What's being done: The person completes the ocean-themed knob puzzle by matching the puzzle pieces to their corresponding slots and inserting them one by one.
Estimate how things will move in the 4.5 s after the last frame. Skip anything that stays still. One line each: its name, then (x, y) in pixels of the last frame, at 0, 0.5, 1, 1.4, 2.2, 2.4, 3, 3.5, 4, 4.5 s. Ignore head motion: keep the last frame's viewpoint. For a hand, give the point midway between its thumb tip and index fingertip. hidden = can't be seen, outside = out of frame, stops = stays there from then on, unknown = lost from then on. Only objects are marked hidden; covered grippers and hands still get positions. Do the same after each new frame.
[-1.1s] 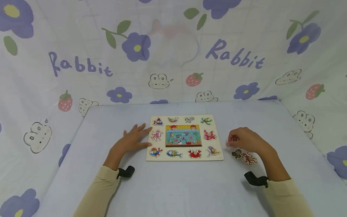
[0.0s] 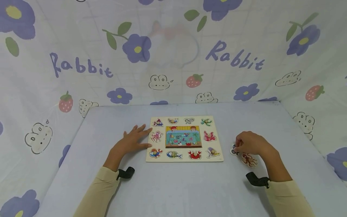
dark gray sea creature puzzle piece: (236, 149) (232, 145) (221, 139) (211, 133) (197, 123) (193, 121) (189, 121) stops
right hand: (232, 147) (229, 142) (221, 137) (213, 132) (199, 122) (196, 121) (191, 119) stops

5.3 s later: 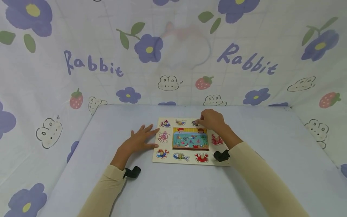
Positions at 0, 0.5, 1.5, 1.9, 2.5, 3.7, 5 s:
pink octopus puzzle piece: (257, 166) (257, 166) (257, 166) (257, 166) (257, 166) (258, 167) (231, 161)
right hand: (200, 122) (208, 124) (229, 136) (243, 145) (252, 162) (253, 162) (227, 158)

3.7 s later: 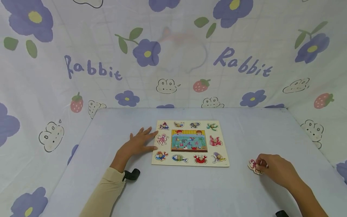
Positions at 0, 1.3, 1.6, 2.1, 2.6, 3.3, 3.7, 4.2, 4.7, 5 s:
pink octopus puzzle piece: (255, 167) (228, 162) (219, 163) (206, 161) (195, 155) (184, 147) (179, 145) (171, 142) (166, 141) (164, 141)
right hand: (251, 162) (225, 159) (217, 160) (205, 157) (195, 151) (184, 144) (180, 142) (174, 139) (169, 138) (168, 137)

